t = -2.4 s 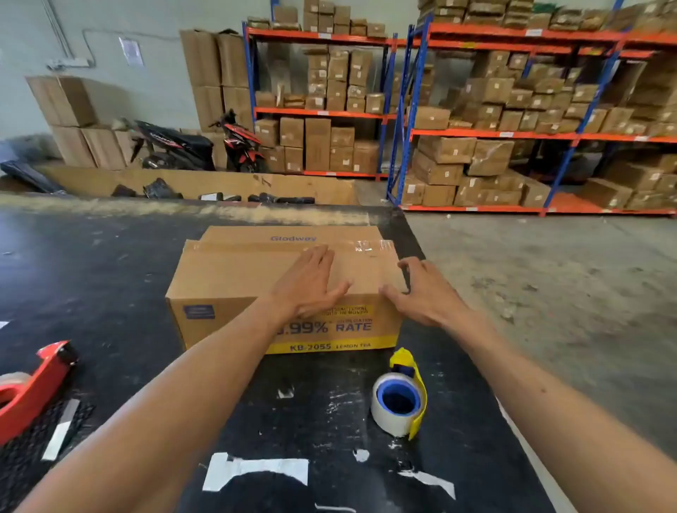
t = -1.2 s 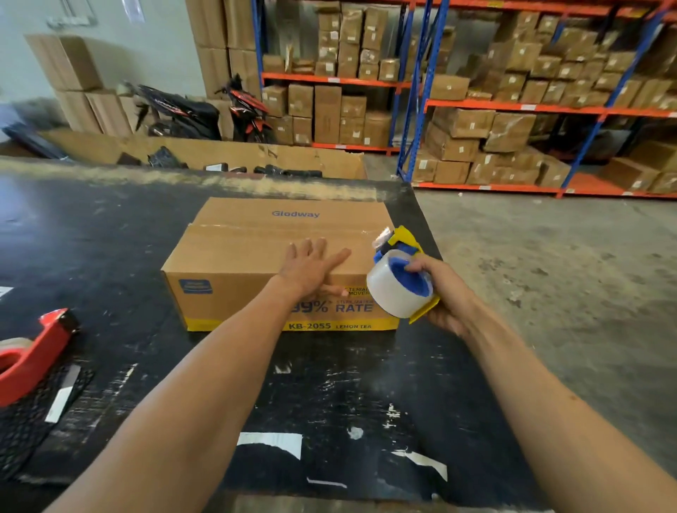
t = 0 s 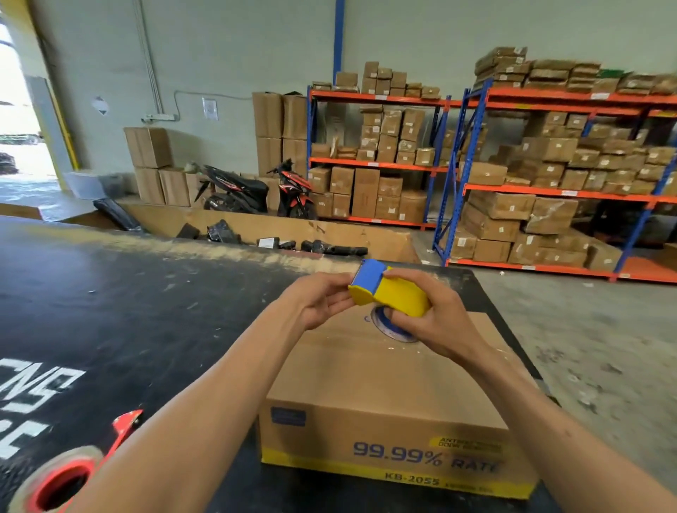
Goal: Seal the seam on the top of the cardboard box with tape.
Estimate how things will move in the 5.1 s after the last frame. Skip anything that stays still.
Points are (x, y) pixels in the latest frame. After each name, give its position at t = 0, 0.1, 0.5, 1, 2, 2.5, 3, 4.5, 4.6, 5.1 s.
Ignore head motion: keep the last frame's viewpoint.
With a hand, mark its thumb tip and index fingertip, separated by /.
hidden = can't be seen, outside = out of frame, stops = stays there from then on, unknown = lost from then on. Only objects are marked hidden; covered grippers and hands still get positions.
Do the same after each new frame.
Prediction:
yellow and blue tape dispenser: (388, 300) (373, 305) (366, 319) (348, 320) (344, 321) (368, 320) (395, 327) (487, 340) (489, 340) (566, 344)
left hand: (352, 282)/(358, 281) (334, 292)/(340, 286) (295, 312)/(287, 300) (281, 327)/(267, 321) (303, 311)/(293, 302) (304, 317)/(292, 302) (321, 312)/(303, 292) (398, 321)/(364, 312) (399, 321)/(364, 311) (405, 319)/(366, 309)
right hand: (389, 312)/(388, 271) (371, 313)/(368, 275) (358, 323)/(352, 298) (335, 324)/(326, 303) (332, 327)/(322, 308) (357, 330)/(344, 311) (386, 334)/(373, 316) (463, 341)/(441, 325) (469, 342)/(445, 324) (544, 349)/(514, 325)

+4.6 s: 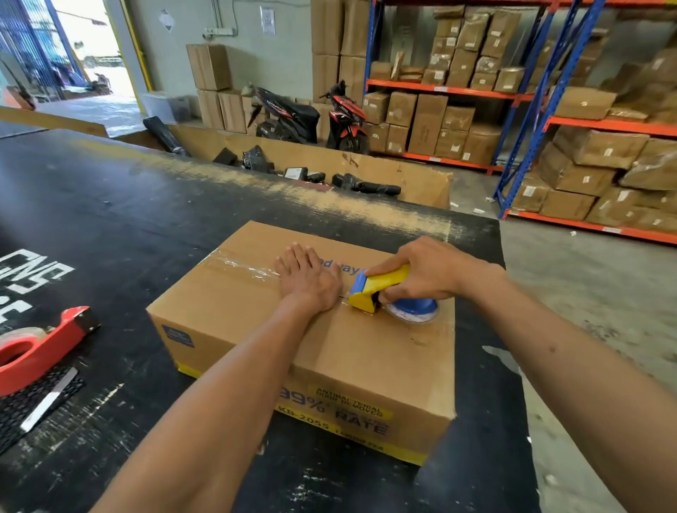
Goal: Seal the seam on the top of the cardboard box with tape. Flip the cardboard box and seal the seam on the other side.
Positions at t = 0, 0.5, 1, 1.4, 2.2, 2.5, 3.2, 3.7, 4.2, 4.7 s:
brown Glodway cardboard box: (312, 331) (312, 331) (312, 331) (312, 331) (312, 331) (312, 314) (308, 345) (297, 340) (295, 348) (295, 348)
yellow and blue tape dispenser: (392, 294) (487, 313) (490, 314) (529, 339) (503, 349) (514, 328) (377, 309) (378, 355) (318, 335) (307, 321)
left hand: (336, 261)/(306, 247) (341, 260)/(307, 245) (422, 275)/(390, 255) (421, 276)/(391, 254) (466, 309)/(415, 267) (445, 329)/(419, 274) (340, 441)/(383, 369) (317, 427)/(365, 377) (279, 261)/(310, 305) (282, 268)/(292, 274)
right hand: (379, 294)/(364, 270) (473, 317)/(452, 284) (477, 316)/(461, 286) (521, 348)/(500, 312) (496, 362)/(472, 334) (499, 318)/(496, 291) (360, 285)/(379, 254) (362, 330)/(382, 297) (295, 327)/(331, 268) (292, 331)/(307, 269)

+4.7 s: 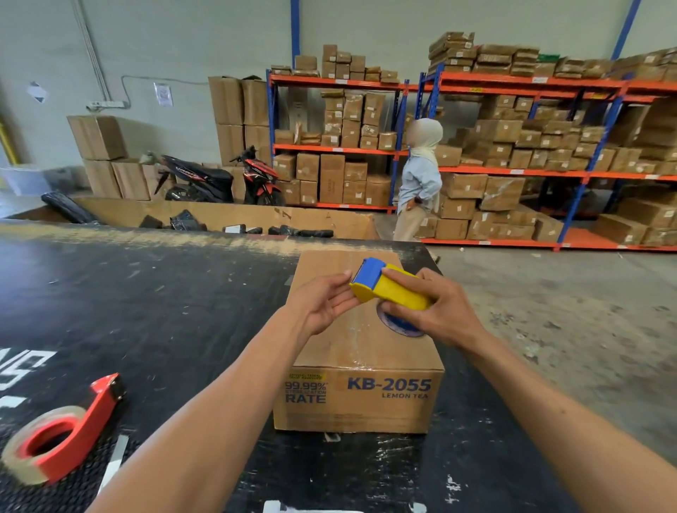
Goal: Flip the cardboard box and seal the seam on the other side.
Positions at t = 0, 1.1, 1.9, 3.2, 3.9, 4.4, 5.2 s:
yellow and blue tape dispenser: (394, 296) (397, 352) (377, 363) (396, 363) (409, 361) (464, 364) (503, 362)
left hand: (354, 275)/(359, 279) (287, 331)/(265, 316) (274, 355)/(264, 346) (322, 372)/(331, 337) (366, 372)/(372, 334) (364, 374)/(371, 331) (411, 373)/(408, 328)
right hand: (385, 305)/(385, 266) (392, 366)/(374, 329) (370, 381)/(348, 346) (394, 388)/(374, 354) (410, 382)/(382, 350) (464, 385)/(437, 347) (510, 385)/(479, 352)

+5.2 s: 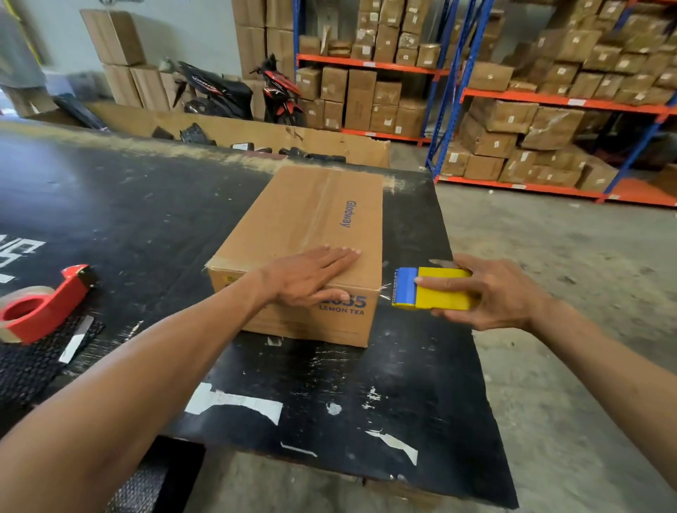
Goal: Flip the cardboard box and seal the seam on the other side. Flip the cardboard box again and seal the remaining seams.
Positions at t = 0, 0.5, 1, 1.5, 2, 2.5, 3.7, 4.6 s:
brown Glodway cardboard box: (309, 254) (309, 254) (309, 254) (300, 257) (280, 251) (280, 253) (269, 253) (344, 253)
yellow and blue tape dispenser: (436, 290) (415, 316) (430, 285) (409, 248) (386, 237) (365, 227) (403, 212) (395, 238)
left hand: (346, 292)/(356, 249) (375, 293)/(371, 255) (387, 271)/(372, 247) (353, 290)/(324, 245) (264, 279)/(268, 235) (298, 271)/(295, 228) (341, 258)/(335, 239) (374, 300)/(367, 241)
right hand: (435, 312)/(415, 277) (428, 349)/(407, 318) (438, 321)/(422, 288) (396, 244)/(394, 216) (369, 231)/(377, 204) (349, 215)/(364, 195) (388, 194)/(407, 177) (382, 218)/(397, 203)

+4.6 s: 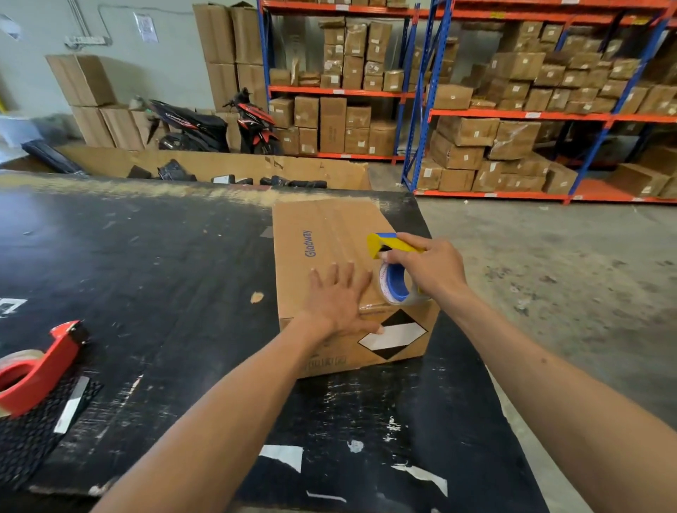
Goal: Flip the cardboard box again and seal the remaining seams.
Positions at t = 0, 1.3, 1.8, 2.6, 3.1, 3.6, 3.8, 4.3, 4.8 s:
brown Glodway cardboard box: (347, 283) (330, 280) stops
yellow and blue tape dispenser: (399, 265) (380, 266) (370, 271) (325, 292) (300, 302) (299, 300) (296, 300) (298, 300) (340, 303)
left hand: (383, 328)/(369, 269) (322, 238)/(329, 244) (323, 250)/(328, 251) (257, 291)/(244, 272) (243, 297)/(229, 276) (248, 296)/(223, 265) (269, 284)/(279, 258) (270, 304)/(275, 276) (268, 306)/(274, 271)
right hand: (384, 248)/(396, 232) (373, 272)/(377, 233) (365, 294)/(363, 249) (318, 312)/(304, 276) (294, 316)/(277, 287) (291, 313)/(276, 285) (290, 314)/(273, 284) (293, 317)/(276, 288) (340, 323)/(316, 292)

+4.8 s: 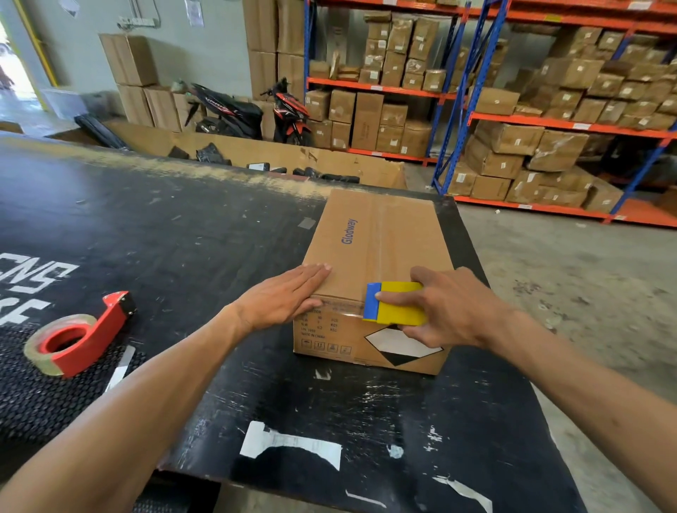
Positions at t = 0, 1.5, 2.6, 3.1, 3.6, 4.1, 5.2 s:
yellow and blue tape dispenser: (399, 304) (446, 305) (492, 306) (514, 306) (520, 309) (503, 324) (491, 344)
left hand: (319, 298)/(325, 263) (403, 305)/(407, 268) (433, 307)/(441, 272) (433, 307)/(439, 270) (462, 307)/(458, 272) (463, 306)/(454, 273) (449, 289)/(426, 263)
right hand: (398, 324)/(374, 289) (449, 331)/(424, 302) (503, 332)/(473, 302) (527, 341)/(497, 299) (531, 338)/(505, 296) (527, 357)/(495, 322) (489, 328)/(505, 342)

